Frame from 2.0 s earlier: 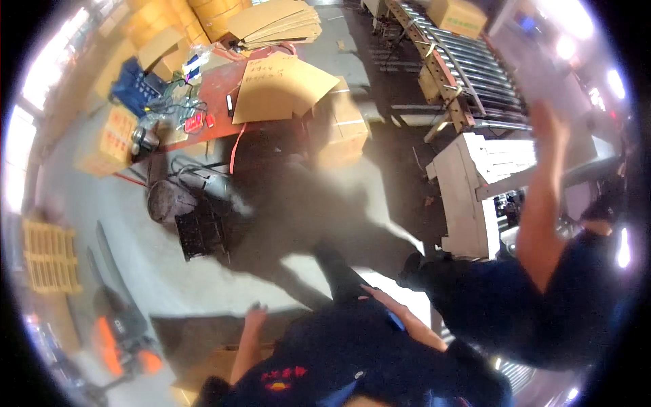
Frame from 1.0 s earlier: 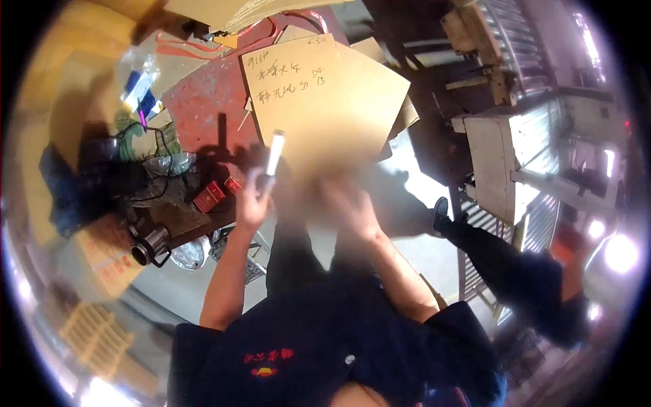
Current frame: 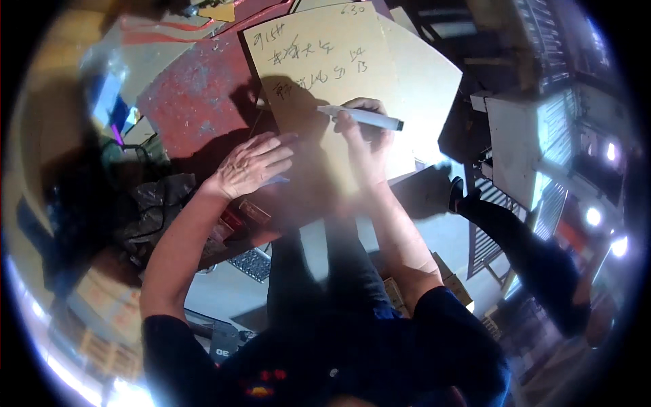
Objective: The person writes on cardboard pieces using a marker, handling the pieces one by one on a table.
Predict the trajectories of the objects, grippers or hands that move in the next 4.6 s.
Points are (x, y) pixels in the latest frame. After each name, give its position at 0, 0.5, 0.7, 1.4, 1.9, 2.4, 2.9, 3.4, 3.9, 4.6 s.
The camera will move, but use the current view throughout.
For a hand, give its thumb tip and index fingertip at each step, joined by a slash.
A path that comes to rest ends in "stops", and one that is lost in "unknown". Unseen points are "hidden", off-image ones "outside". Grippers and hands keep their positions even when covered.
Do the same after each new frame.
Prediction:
white marker pen: (361, 117) (313, 115) (312, 115) (320, 113) (319, 113) (326, 114) (327, 106) (328, 105) (328, 109) (341, 101)
right hand: (338, 113)/(348, 105) (300, 119)/(305, 111) (298, 116)/(305, 109) (303, 113)/(311, 106) (303, 114)/(310, 110) (309, 115)/(319, 109) (312, 111)/(322, 103) (311, 110)/(321, 104) (309, 114)/(320, 107) (323, 106)/(329, 103)

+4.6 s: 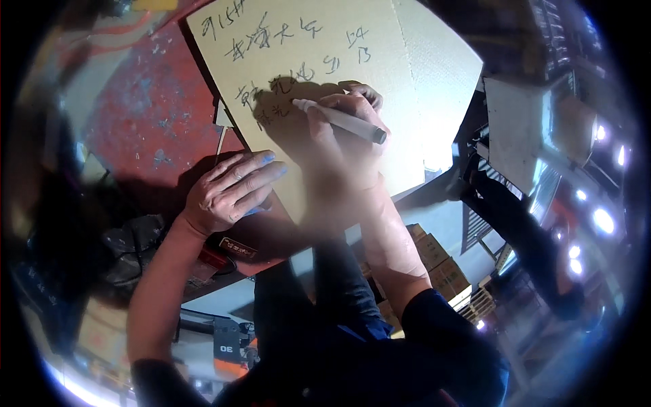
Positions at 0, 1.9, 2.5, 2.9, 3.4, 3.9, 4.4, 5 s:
white marker pen: (341, 120) (387, 109) (383, 108) (387, 111) (382, 114) (416, 107) (402, 106) (409, 100)
left hand: (271, 200)/(272, 180) (262, 193)/(267, 179) (258, 192)/(266, 181) (259, 191)/(265, 182) (258, 191)/(264, 183) (257, 190)/(263, 183) (254, 191)/(259, 184) (253, 191)/(258, 185)
right hand: (309, 114)/(318, 109) (359, 99)/(373, 93) (353, 101)/(367, 91) (358, 98)/(372, 91) (348, 105)/(361, 99) (388, 95)/(396, 91) (376, 93)/(388, 87) (383, 87)/(395, 84)

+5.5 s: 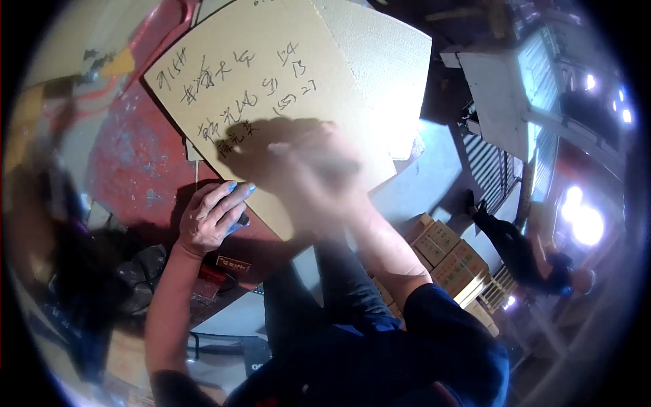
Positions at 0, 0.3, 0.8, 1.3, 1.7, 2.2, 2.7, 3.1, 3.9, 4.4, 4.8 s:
white marker pen: (317, 158) (270, 176) (372, 112) (360, 121) (339, 146) (325, 150) (333, 144) (331, 143) (383, 148) (437, 85) (463, 158)
blue marker cap: (238, 224) (239, 221) (235, 223) (234, 222) (235, 224) (237, 223) (237, 224) (235, 223) (180, 242) hidden hidden
tan cardboard sheet with rows of writing: (273, 110) (274, 106) (266, 109) (267, 109) (268, 110) (270, 109) (268, 109) (268, 110) (222, 160) (190, 184) (195, 167)
pale, mostly blank cardboard sheet: (378, 66) (378, 66) (378, 66) (378, 66) (378, 66) (378, 66) (378, 66) (378, 66) (378, 66) (305, 77) (353, 116)
left hand: (239, 213)/(240, 203) (236, 214)/(240, 201) (238, 214)/(242, 200) (235, 214)/(241, 201) (237, 214)/(239, 203) (238, 214)/(240, 203) (237, 214)/(239, 204) (236, 214)/(239, 203) (179, 229)/(194, 213) (161, 248)/(171, 230) (155, 227)/(167, 215)
right hand: (286, 154)/(295, 146) (249, 179)/(255, 170) (347, 105)/(358, 100) (332, 115)/(347, 106) (312, 138)/(323, 130) (300, 145)/(309, 137) (304, 138)/(315, 133) (312, 134)/(322, 128) (372, 138)/(376, 116) (418, 73)/(429, 66) (447, 149)/(454, 141)

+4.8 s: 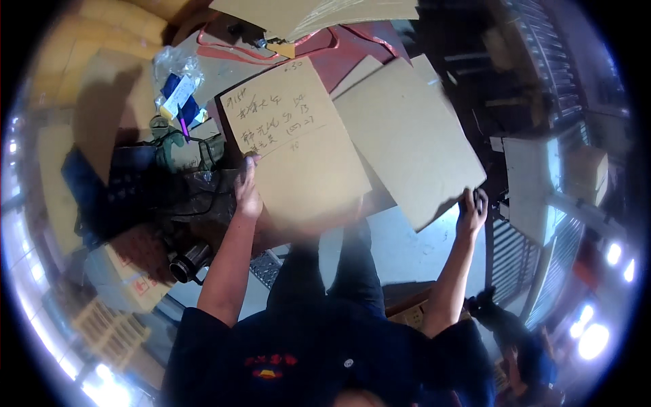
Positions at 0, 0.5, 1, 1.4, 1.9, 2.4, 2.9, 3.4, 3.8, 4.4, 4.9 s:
white marker pen: (478, 202) (456, 246) (390, 108) (391, 113) (381, 118) (380, 118) (383, 118) (401, 117) (392, 118) stops
tan cardboard sheet with rows of writing: (293, 140) (295, 127) stops
pale, mostly blank cardboard sheet: (409, 142) (397, 164) (392, 161) (401, 162) (393, 163) (393, 161) (392, 160) (393, 160) (398, 163) (393, 161) (393, 161)
left hand: (247, 160)/(259, 159) (336, 168)/(339, 157) (353, 166)/(357, 156) (362, 168)/(363, 159) (356, 170)/(361, 162) stops
right hand: (467, 191)/(474, 189) (446, 235)/(458, 231) (373, 107)/(379, 101) (376, 112)/(383, 107) (365, 117)/(373, 111) (362, 115)/(369, 109) (365, 114)/(373, 109) (384, 114)/(392, 109) (376, 117)/(381, 110) stops

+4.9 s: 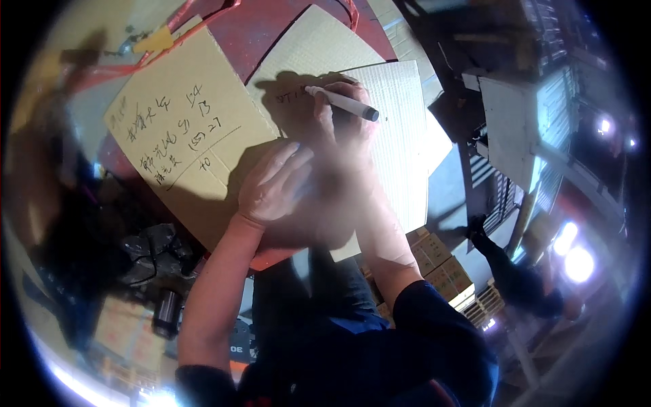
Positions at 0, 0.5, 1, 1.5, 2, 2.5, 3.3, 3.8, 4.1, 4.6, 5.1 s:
white marker pen: (344, 102) (350, 101) (349, 102) (433, 129) (380, 253) (323, 301) (298, 306) (330, 239) (352, 242) (366, 223) (390, 230)
blue marker cap: (303, 190) (305, 191) (303, 190) (319, 175) (314, 249) hidden hidden (179, 204) hidden hidden hidden
tan cardboard sheet with rows of writing: (201, 151) (201, 151) (201, 151) (201, 151) (201, 151) (201, 151) (201, 151) (202, 152) (130, 262) (139, 218) (168, 159)
pale, mostly blank cardboard sheet: (354, 158) (355, 158) (353, 158) (370, 163) (366, 175) stops
left hand: (304, 177)/(304, 168) (302, 178)/(304, 167) (302, 178)/(304, 166) (312, 171)/(311, 159) (313, 252)/(308, 232) (286, 305)/(282, 289) (247, 289)/(243, 277) (187, 199)/(188, 191) (115, 312)/(116, 293) (158, 268)/(152, 258) (176, 205)/(166, 199)
right hand: (319, 100)/(331, 89) (323, 97)/(333, 88) (325, 96)/(336, 89) (419, 120)/(421, 109) (384, 254)/(370, 237) (318, 303)/(312, 291) (286, 312)/(285, 298) (319, 244)/(314, 232) (345, 241)/(335, 236) (364, 223)/(355, 215) (387, 227)/(378, 220)

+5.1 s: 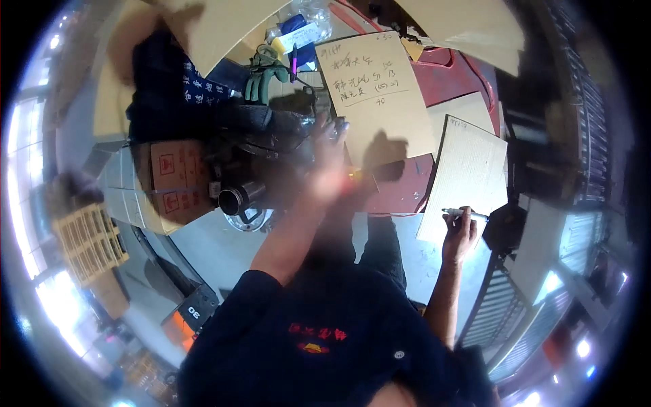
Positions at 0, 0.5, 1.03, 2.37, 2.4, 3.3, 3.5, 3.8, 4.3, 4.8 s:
white marker pen: (466, 215) (475, 227) (486, 253) (494, 151) (495, 151) (498, 153) (498, 151) (505, 155) (493, 158) (484, 147)
pale, mostly blank cardboard sheet: (467, 181) (467, 181) (467, 181) (450, 165) (452, 165) (450, 164) (447, 163) (453, 169) (458, 172) (456, 166)
left hand: (344, 126)/(337, 119) (383, 181)/(383, 175) (428, 173)/(436, 162) (415, 160)/(421, 154) (416, 160)/(421, 154) (415, 158)/(420, 153) (416, 159)/(421, 152) (428, 165)/(426, 158) (426, 159)/(431, 156) (422, 159)/(430, 154)
right hand: (466, 210)/(461, 207) (472, 222)/(472, 217) (488, 246)/(493, 242) (491, 143)/(491, 145) (492, 143)/(492, 145) (497, 143)/(498, 147) (498, 144)/(498, 146) (504, 147)/(504, 148) (489, 151)/(493, 148) (477, 138)/(481, 139)

